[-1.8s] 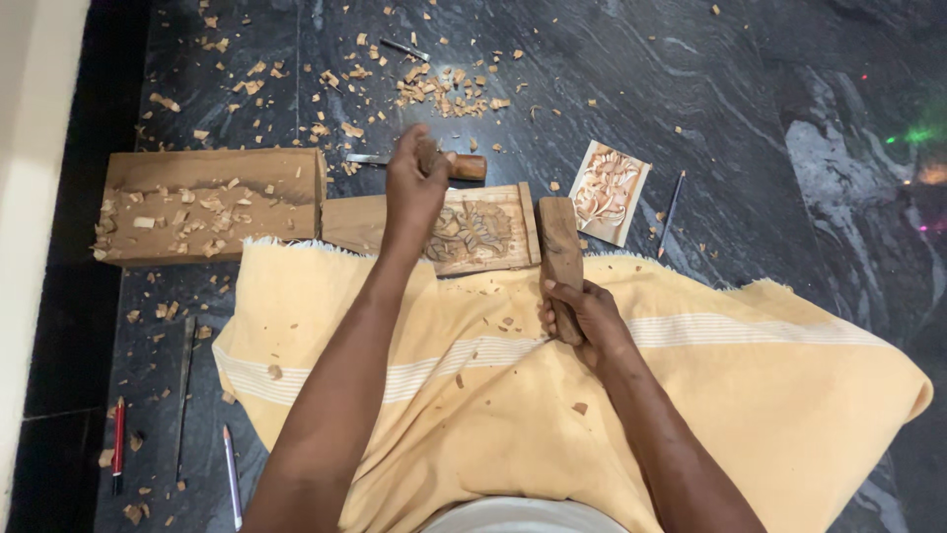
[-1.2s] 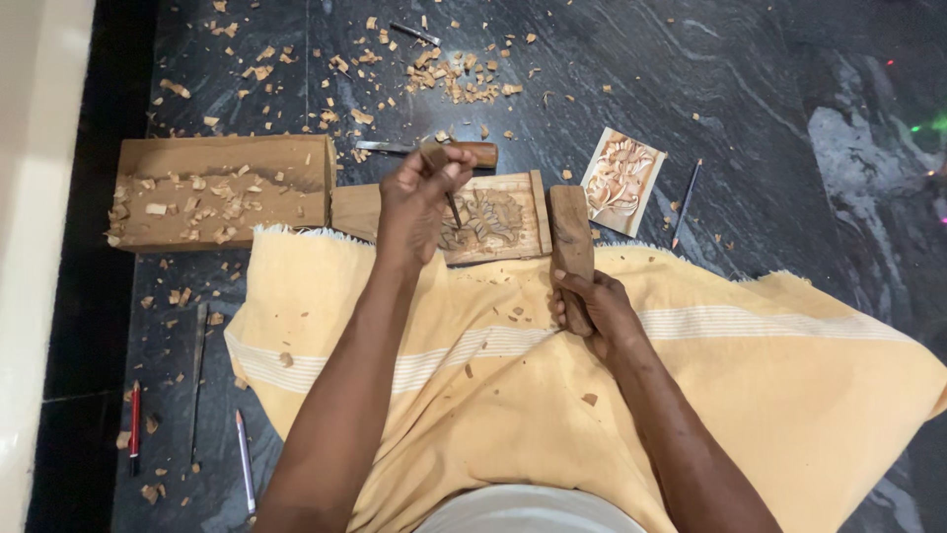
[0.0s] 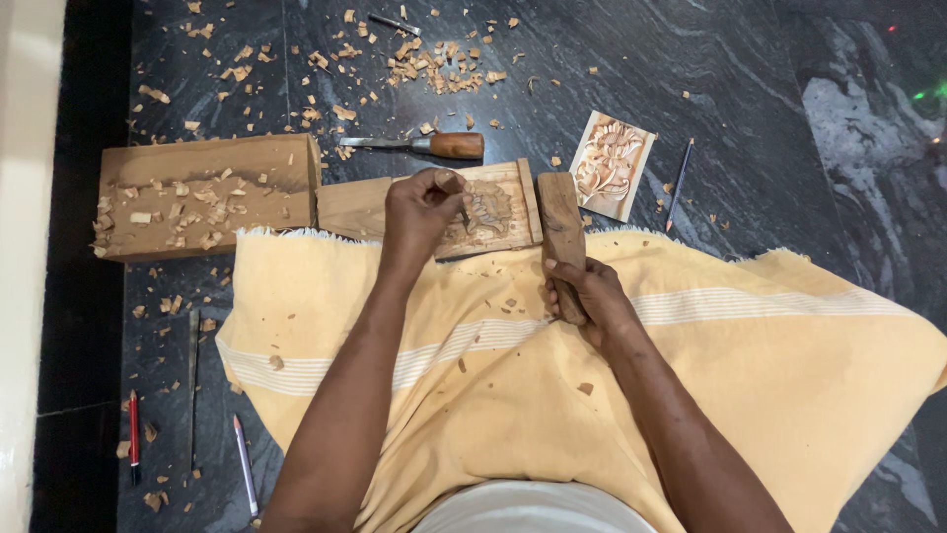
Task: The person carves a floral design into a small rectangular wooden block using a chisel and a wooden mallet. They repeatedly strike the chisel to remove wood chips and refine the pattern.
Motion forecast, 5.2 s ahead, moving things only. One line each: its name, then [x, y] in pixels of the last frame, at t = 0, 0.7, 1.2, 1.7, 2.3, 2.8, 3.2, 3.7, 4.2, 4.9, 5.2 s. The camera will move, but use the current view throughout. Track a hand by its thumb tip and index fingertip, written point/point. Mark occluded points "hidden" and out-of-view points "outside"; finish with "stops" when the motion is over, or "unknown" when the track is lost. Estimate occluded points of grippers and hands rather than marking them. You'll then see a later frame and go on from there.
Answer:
wooden mallet: [564, 244] [563, 244] [585, 186] [531, 161] [451, 179] [452, 179] [546, 161] [588, 189] [530, 123] [489, 171] [584, 139]
narrow chisel with dark wooden handle: [456, 197] [457, 196] [462, 202] [454, 206] [447, 216] [446, 215] [446, 193] [451, 198] [466, 195] [470, 204] [449, 198]
left hand: [466, 198]/[462, 193] [463, 199]/[463, 191] [476, 202]/[469, 203] [470, 209]/[466, 211] [461, 205]/[459, 195] [462, 214]/[456, 197] [448, 190]/[445, 189] [463, 198]/[455, 188] [473, 204]/[468, 183] [479, 210]/[478, 204] [454, 197]/[447, 188]
right hand: [549, 263]/[553, 268] [553, 263]/[554, 270] [560, 263]/[597, 242] [540, 246]/[592, 192] [498, 235]/[505, 160] [495, 237]/[494, 157] [542, 250]/[593, 167] [574, 260]/[629, 197] [532, 216]/[573, 126] [527, 223]/[539, 144] [571, 216]/[625, 150]

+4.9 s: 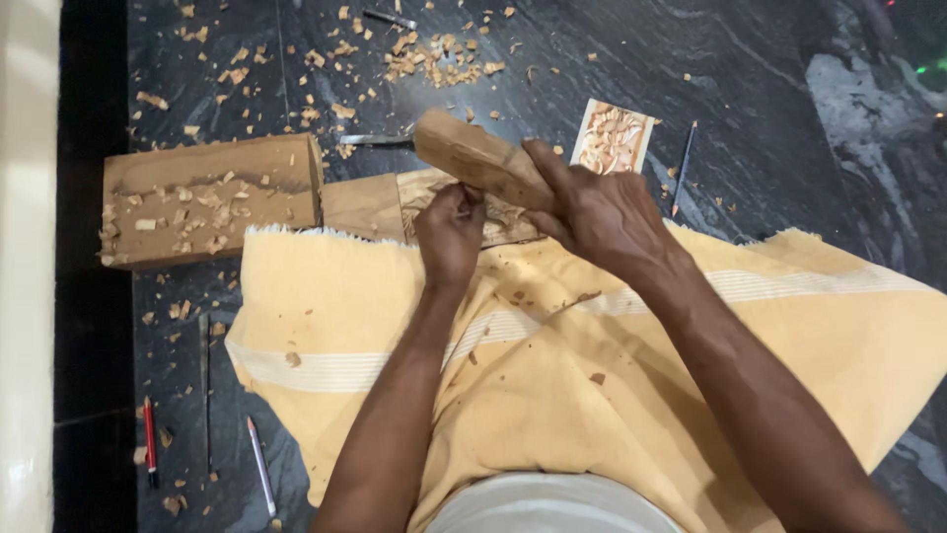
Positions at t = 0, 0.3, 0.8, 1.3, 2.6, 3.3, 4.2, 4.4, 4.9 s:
wooden mallet: [491, 166] [587, 129] [616, 87] [516, 123] [548, 128] [851, 77] [637, 92] [726, 66] [649, 102]
narrow chisel with dark wooden handle: [471, 200] [449, 194] [467, 184] [469, 182] [485, 182] [475, 173] [471, 170] [495, 179] [513, 185]
left hand: [480, 206]/[478, 199] [455, 193]/[447, 184] [469, 196]/[473, 181] [470, 196]/[473, 187] [487, 194]/[496, 180] [481, 186]/[483, 176] [475, 183]/[478, 172] [495, 195]/[502, 183] [510, 202]/[518, 196]
right hand: [531, 217]/[541, 136] [576, 208]/[629, 140] [584, 169]/[658, 90] [526, 205]/[547, 122] [560, 211]/[585, 130] [723, 139]/[809, 106] [630, 179]/[682, 116] [673, 155]/[751, 85] [627, 192]/[687, 122]

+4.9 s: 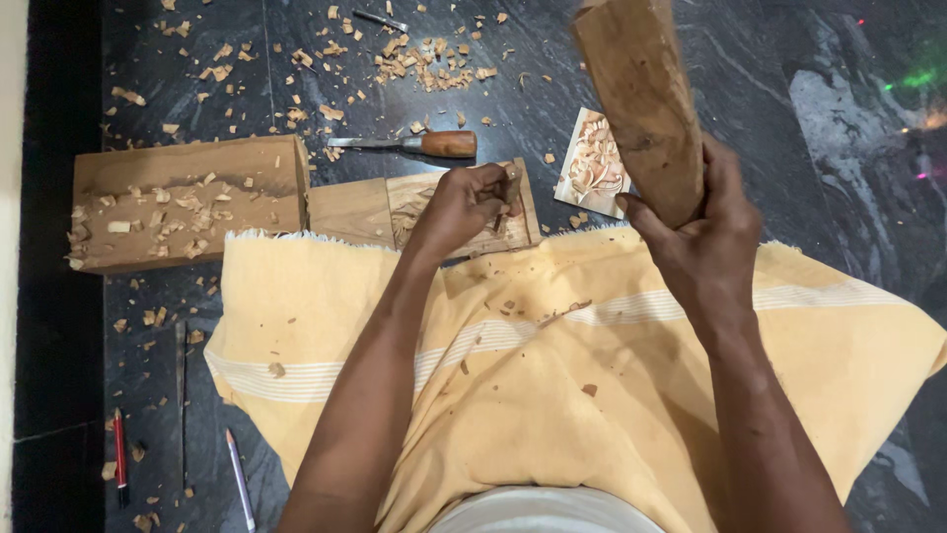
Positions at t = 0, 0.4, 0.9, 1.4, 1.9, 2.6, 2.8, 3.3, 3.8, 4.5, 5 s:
wooden mallet: [645, 111] [639, 103] [628, 116] [638, 118] [641, 115] [625, 120] [619, 115] [555, 169] [653, 128] [665, 91] [648, 77]
narrow chisel with dark wooden handle: [507, 190] [508, 186] [503, 178] [505, 186] [509, 186] [506, 189] [510, 187] [509, 197] [491, 183] stops
left hand: [504, 206]/[512, 201] [502, 201]/[508, 198] [498, 193]/[512, 178] [497, 197]/[510, 187] [499, 200]/[513, 189] [498, 199]/[510, 188] [502, 203]/[513, 187] [502, 207]/[516, 184] [487, 198]/[499, 178] stops
right hand: [622, 198]/[681, 131] [616, 189]/[680, 120] [606, 204]/[666, 126] [616, 204]/[681, 131] [617, 202]/[682, 128] [607, 208]/[668, 133] [602, 203]/[665, 129] [588, 234]/[606, 163] [626, 205]/[697, 139] [636, 185]/[705, 113] [614, 164]/[683, 95]

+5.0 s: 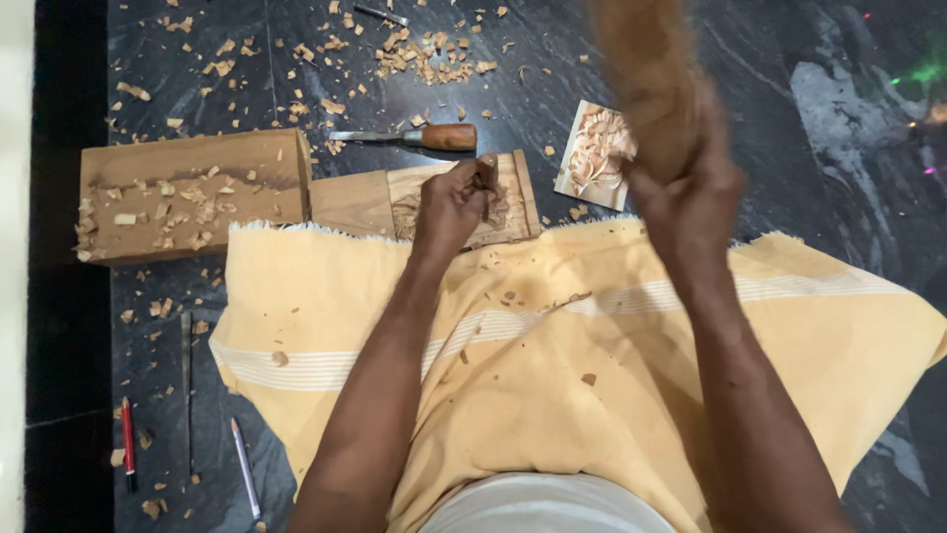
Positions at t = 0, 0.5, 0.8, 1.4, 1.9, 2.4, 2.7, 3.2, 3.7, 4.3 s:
wooden mallet: [650, 74] [632, 83] [518, 154] [602, 132] [645, 133] [736, 87] [520, 129] [652, 160] [648, 159] [538, 140]
narrow chisel with dark wooden handle: [487, 178] [478, 177] [481, 181] [463, 173] [459, 179] [472, 185] [471, 181] [447, 190] [465, 187] [489, 184]
left hand: [486, 194]/[496, 180] [478, 192]/[490, 176] [481, 191]/[493, 174] [477, 186]/[472, 161] [470, 185]/[459, 158] [478, 195]/[473, 191] [480, 194]/[479, 183] [447, 201]/[455, 187] [465, 202]/[476, 187] [477, 203]/[494, 194]
right hand: [615, 161]/[684, 92] [603, 166]/[654, 137] [580, 188]/[589, 160] [589, 210]/[632, 182] [611, 213]/[654, 193] [643, 154]/[711, 120] [565, 193]/[581, 153] [611, 240]/[652, 218] [609, 239]/[649, 216] [585, 189]/[601, 157]

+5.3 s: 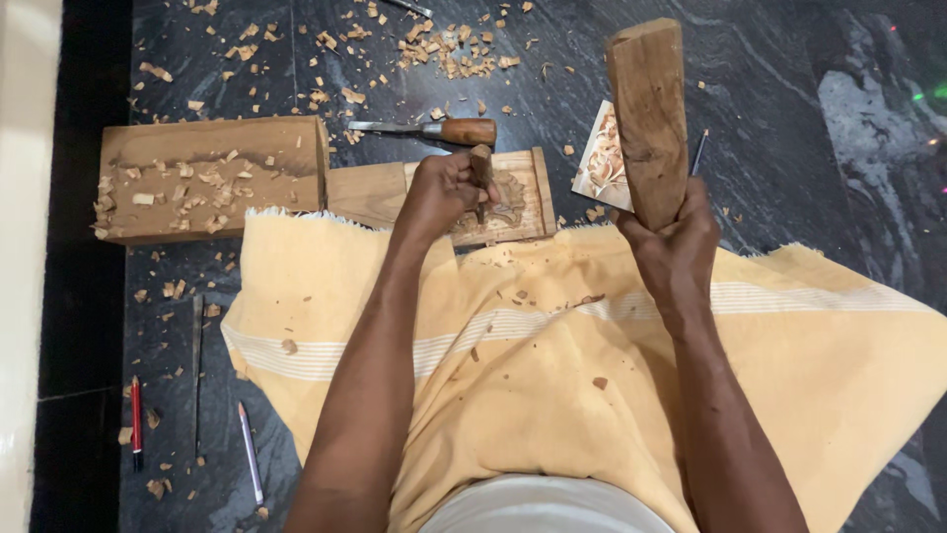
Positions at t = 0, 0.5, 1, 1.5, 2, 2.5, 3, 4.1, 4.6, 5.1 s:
wooden mallet: [651, 124] [575, 90] [667, 141] [654, 154] [660, 151] [666, 148] [672, 145] [650, 143] [703, 126] [782, 113]
narrow chisel with dark wooden handle: [481, 173] [482, 179] [435, 162] [483, 168] [508, 176] [513, 176] [512, 179] [488, 176] [497, 178] [507, 183]
left hand: [478, 195]/[492, 181] [477, 199]/[494, 187] [441, 161]/[434, 153] [478, 173]/[494, 166] [502, 192]/[516, 182] [505, 194]/[517, 184] [502, 195]/[516, 186] [487, 182]/[499, 180] [495, 192]/[509, 179] [497, 198]/[513, 187]
right hand: [616, 209]/[657, 184] [599, 170]/[619, 127] [626, 223]/[666, 190] [623, 234]/[666, 200] [627, 232]/[666, 204] [630, 230]/[668, 201] [633, 229]/[674, 201] [619, 221]/[656, 190] [648, 209]/[694, 186] [691, 182]/[753, 146]

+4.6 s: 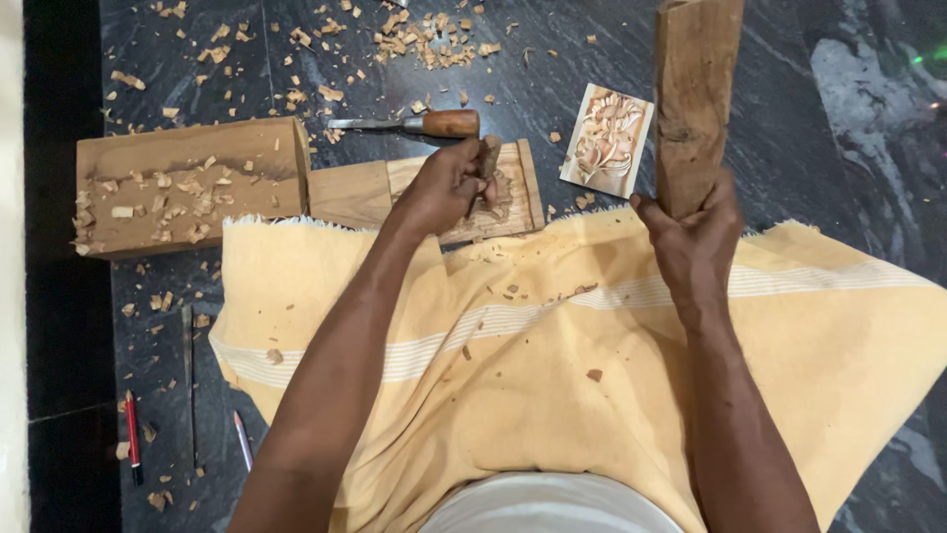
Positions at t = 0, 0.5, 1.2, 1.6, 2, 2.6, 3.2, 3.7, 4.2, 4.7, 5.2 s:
wooden mallet: [692, 107] [772, 89] [579, 169] [643, 142] [645, 145] [643, 145] [641, 142] [644, 140] [644, 140] [545, 143] [624, 123]
narrow chisel with dark wooden handle: [484, 169] [494, 174] [498, 188] [463, 134] [434, 148] [481, 167] [491, 168] [493, 170] [463, 156] [499, 172] [507, 196]
left hand: [483, 183]/[495, 170] [484, 189]/[501, 177] [485, 202]/[499, 195] [468, 142]/[475, 126] [441, 125]/[447, 126] [495, 180]/[497, 152] [503, 181]/[506, 153] [506, 183]/[507, 156] [476, 141]/[475, 133] [512, 188]/[515, 162] [506, 202]/[509, 175]
right hand: [639, 195]/[685, 169] [681, 166]/[743, 126] [597, 239]/[630, 199] [616, 227]/[653, 199] [613, 227]/[650, 200] [615, 226]/[652, 199] [613, 225]/[651, 196] [614, 225]/[653, 195] [611, 225]/[648, 193] [592, 196]/[614, 167] [604, 211]/[646, 170]

